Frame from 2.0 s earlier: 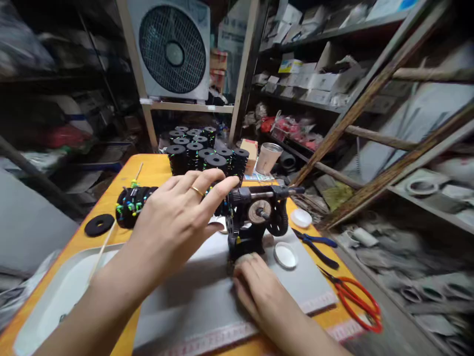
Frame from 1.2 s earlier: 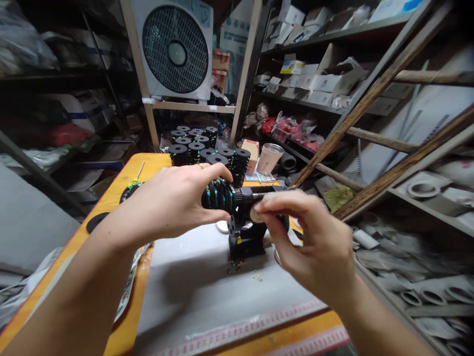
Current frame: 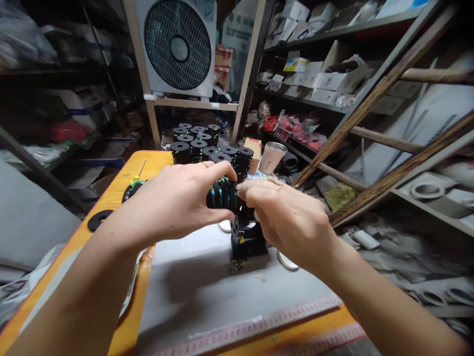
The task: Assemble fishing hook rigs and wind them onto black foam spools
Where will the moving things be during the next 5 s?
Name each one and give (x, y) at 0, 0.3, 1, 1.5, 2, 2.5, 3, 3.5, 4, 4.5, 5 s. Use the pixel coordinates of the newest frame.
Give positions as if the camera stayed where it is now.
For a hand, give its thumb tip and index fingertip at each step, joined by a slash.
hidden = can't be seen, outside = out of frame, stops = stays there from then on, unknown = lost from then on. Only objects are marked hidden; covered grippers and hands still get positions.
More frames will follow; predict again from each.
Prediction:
stack of black foam spools with hook rigs: (211, 195) (211, 195) (182, 200) (185, 202) (192, 202) (190, 200) (193, 203) (181, 203) (184, 202) (181, 202) (179, 202)
left hand: (231, 210)/(233, 185) (230, 209)/(232, 184) (106, 174)/(123, 170) (118, 189)/(138, 188) (112, 193)/(136, 187) (91, 199)/(124, 193) (90, 199)/(90, 177) (117, 199)/(123, 183) (120, 181)/(136, 185) (116, 191)/(133, 184) (118, 175)/(131, 174)
right hand: (255, 201)/(244, 214) (253, 206)/(237, 217) (268, 231)/(249, 214) (243, 221)/(231, 194) (237, 222)/(232, 196) (241, 229)/(229, 218) (248, 237)/(233, 237) (226, 205)/(216, 176) (226, 212)/(217, 180) (230, 219)/(218, 184) (225, 219)/(216, 182)

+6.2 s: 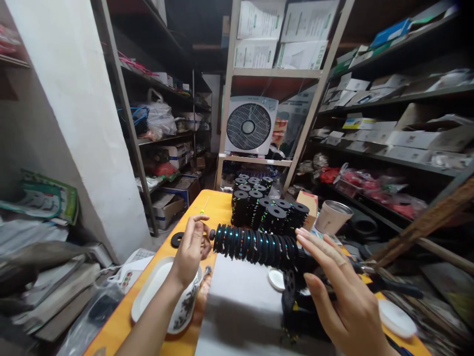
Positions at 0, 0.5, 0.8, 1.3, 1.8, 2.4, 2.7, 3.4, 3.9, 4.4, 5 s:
stack of black foam spools with hook rigs: (256, 246) (254, 246) (255, 246) (255, 246) (245, 244) (242, 242) (240, 244) (236, 242) (229, 241) (248, 244) (248, 244)
small black retaining ring: (212, 234) (209, 293) (214, 314) outside stops
single black foam spool: hidden hidden hidden (216, 238) (209, 236) (209, 235) (207, 236) (206, 236) (206, 236) (206, 247) (215, 271)
left hand: (204, 221)/(210, 222) (211, 289)/(210, 275) unknown
right hand: (308, 271)/(300, 239) (286, 265)/(281, 234) (318, 266)/(300, 248) (294, 263)/(284, 226) (290, 254)/(277, 219) (269, 242)/(241, 222) (266, 243)/(237, 236) (251, 229)/(224, 217) (238, 236)/(212, 221) (289, 224)/(258, 202) (322, 257)/(295, 232)

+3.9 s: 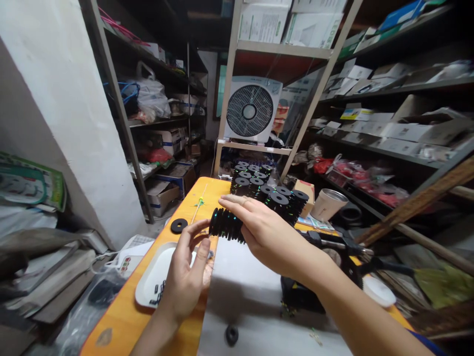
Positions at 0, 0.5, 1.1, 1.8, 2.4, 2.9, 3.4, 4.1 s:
stack of black foam spools with hook rigs: (236, 226) (255, 229) (255, 229) (255, 229) (255, 230) (159, 214) (314, 153) (299, 214)
single black foam spool: (213, 222) (213, 233) (218, 256) (204, 240) (219, 220) (128, 212) (323, 119) (303, 201)
left hand: (206, 235)/(206, 224) (207, 234)/(209, 224) (215, 269)/(218, 242) (200, 236)/(206, 226) (228, 225)/(219, 213) unknown
right hand: (248, 222)/(219, 206) (304, 208)/(271, 187) (336, 241)/(309, 217) (330, 252)/(308, 229) (302, 252)/(292, 219) (202, 226)/(198, 212) (310, 192)/(312, 168) (294, 238)/(286, 219)

